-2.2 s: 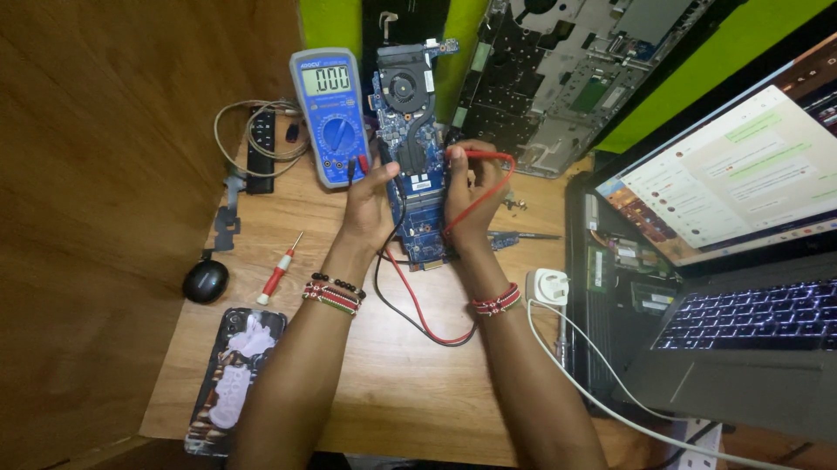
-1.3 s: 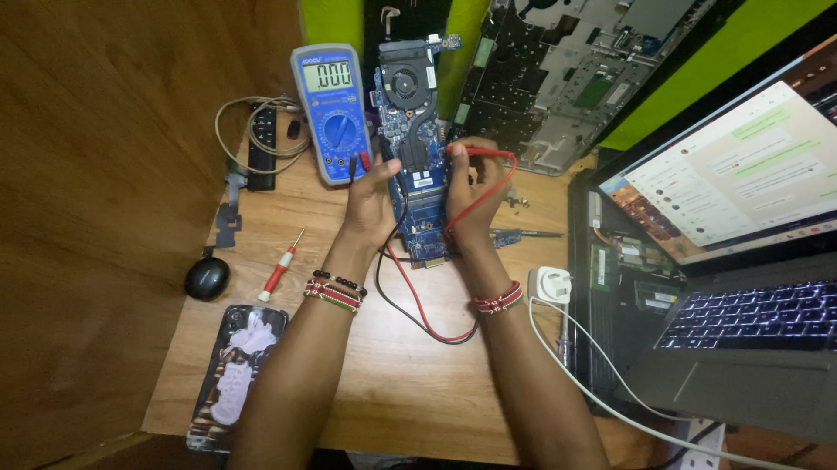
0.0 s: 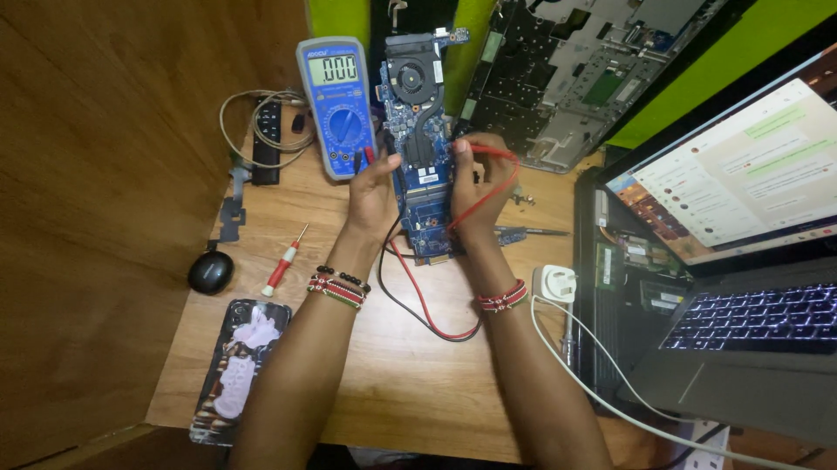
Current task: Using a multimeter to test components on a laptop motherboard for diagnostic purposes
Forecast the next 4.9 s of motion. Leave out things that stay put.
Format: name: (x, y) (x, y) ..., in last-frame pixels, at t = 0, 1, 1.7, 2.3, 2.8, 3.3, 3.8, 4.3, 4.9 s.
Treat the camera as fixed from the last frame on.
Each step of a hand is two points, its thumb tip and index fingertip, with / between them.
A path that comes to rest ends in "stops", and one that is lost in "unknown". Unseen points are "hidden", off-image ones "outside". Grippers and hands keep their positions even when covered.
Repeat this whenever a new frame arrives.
red multimeter probe: (483, 149) (424, 165) stops
black multimeter probe: (392, 153) (393, 152) (393, 152) (393, 151) (392, 152) (388, 150) (377, 149) (367, 153) (365, 152)
left hand: (398, 152)/(404, 118) (397, 148)/(408, 134) (399, 152)/(405, 135) (400, 148)/(405, 132) (397, 148)/(404, 131) (386, 160)/(396, 142) (384, 134)/(410, 128) (381, 127)/(420, 125) (378, 130)/(413, 124)
right hand: (464, 137)/(462, 142) (414, 162)/(416, 158) stops

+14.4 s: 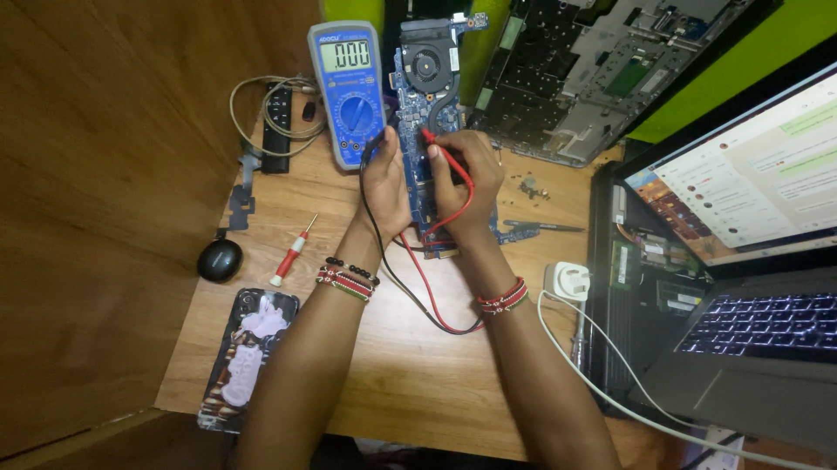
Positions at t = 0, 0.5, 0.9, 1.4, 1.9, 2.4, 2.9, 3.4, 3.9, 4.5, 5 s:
right hand: (433, 145)/(434, 143) (432, 143)/(434, 140) (434, 143)/(435, 141) (431, 145)/(431, 141) (430, 145)/(430, 142) (426, 144)/(428, 142) (426, 145)/(427, 144) (418, 149)/(424, 146) stops

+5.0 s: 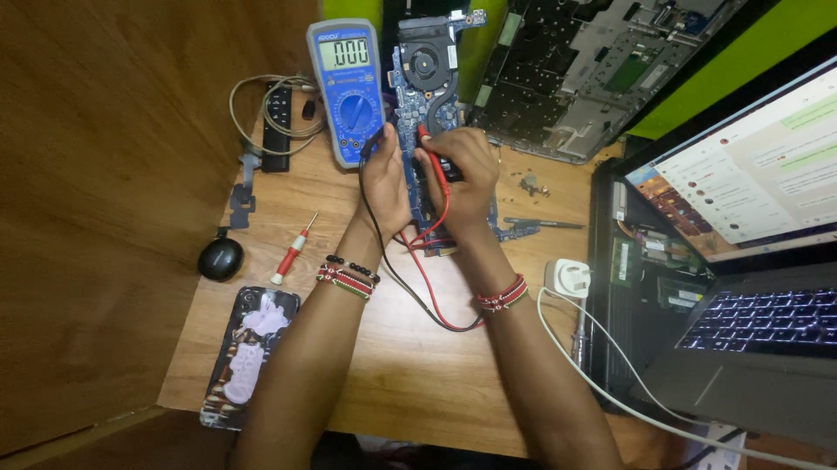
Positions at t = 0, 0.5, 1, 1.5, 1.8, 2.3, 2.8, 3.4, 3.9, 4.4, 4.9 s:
left hand: (381, 114)/(413, 108) (384, 116)/(408, 105) (387, 116)/(408, 104) (384, 117)/(401, 105) (378, 118)/(399, 106) (375, 118)/(397, 107) (384, 118)/(405, 105) (376, 117)/(401, 108) (376, 117)/(397, 106) (380, 119)/(400, 105) (378, 117)/(392, 104)

